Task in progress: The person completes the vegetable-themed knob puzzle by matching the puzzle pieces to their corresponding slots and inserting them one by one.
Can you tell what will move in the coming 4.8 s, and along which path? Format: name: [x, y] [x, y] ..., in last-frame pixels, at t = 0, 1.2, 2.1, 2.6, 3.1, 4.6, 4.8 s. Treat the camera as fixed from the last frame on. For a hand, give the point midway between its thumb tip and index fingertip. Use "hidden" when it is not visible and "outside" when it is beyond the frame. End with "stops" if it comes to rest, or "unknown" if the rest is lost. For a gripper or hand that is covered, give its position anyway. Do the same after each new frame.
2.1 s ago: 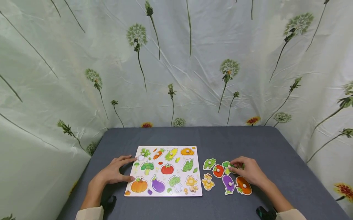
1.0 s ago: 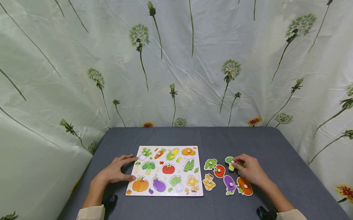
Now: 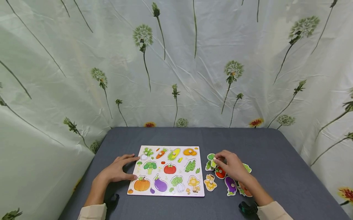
green broccoli puzzle piece: [212, 159] [183, 160] [164, 164] [156, 168] [149, 167] stops
right hand: [213, 162] [183, 162] [163, 166] [155, 169] [150, 168] [148, 168] [151, 166]

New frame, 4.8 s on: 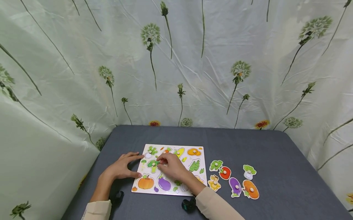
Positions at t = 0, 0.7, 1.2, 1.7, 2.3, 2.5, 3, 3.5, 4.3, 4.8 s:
red tomato puzzle piece: [225, 173] [225, 173] [225, 173] [225, 173] [225, 173] [225, 173] [225, 173] [226, 173] [227, 168] [222, 165]
right hand: [155, 165] [175, 160] [198, 160] [213, 163] [219, 169] [219, 171] [223, 174] [224, 174] [226, 170] [221, 167]

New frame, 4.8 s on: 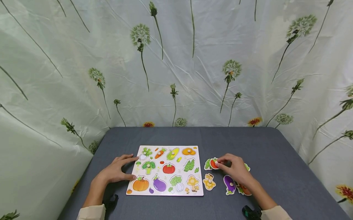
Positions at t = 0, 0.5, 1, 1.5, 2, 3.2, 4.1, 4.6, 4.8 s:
red tomato puzzle piece: [215, 164] [207, 162] [197, 162] [186, 163] [178, 164] [168, 169] stops
right hand: [215, 165] [206, 164] [196, 164] [185, 165] [177, 166] [166, 169] [167, 170] [175, 167] [178, 166]

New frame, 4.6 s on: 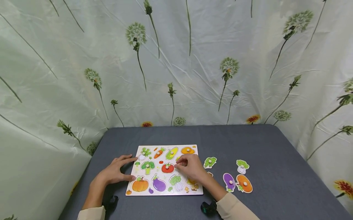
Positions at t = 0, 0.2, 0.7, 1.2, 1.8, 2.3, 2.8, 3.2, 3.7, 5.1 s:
green pea pod puzzle piece: [210, 163] [210, 163] [210, 163] [210, 163] [209, 162] [209, 162] [207, 159] [205, 159] [197, 163] [188, 166]
right hand: [174, 167] [177, 165] [191, 162] [201, 161] [208, 163] [208, 164] [207, 161] [205, 160] [196, 162] [187, 166]

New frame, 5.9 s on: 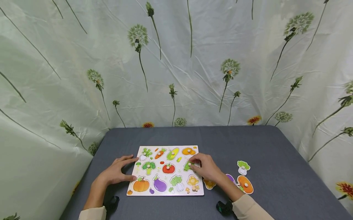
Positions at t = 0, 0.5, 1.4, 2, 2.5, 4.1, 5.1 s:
orange pumpkin puzzle piece: [245, 185] [245, 185] [245, 185] [245, 185] [245, 184] [222, 171] [191, 175]
right hand: [188, 166] [200, 164] [229, 173] [239, 187] [244, 188] [222, 175] [190, 175]

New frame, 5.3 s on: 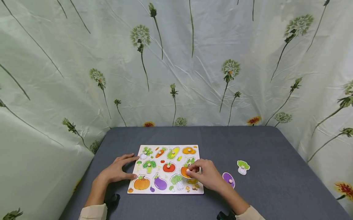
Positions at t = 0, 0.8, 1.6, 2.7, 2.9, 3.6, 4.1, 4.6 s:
orange pumpkin puzzle piece: [187, 172] [170, 174] [151, 181] [140, 183] stops
right hand: [185, 174] [168, 176] [148, 183] [138, 185] [137, 185] [137, 186] [147, 178] [167, 172]

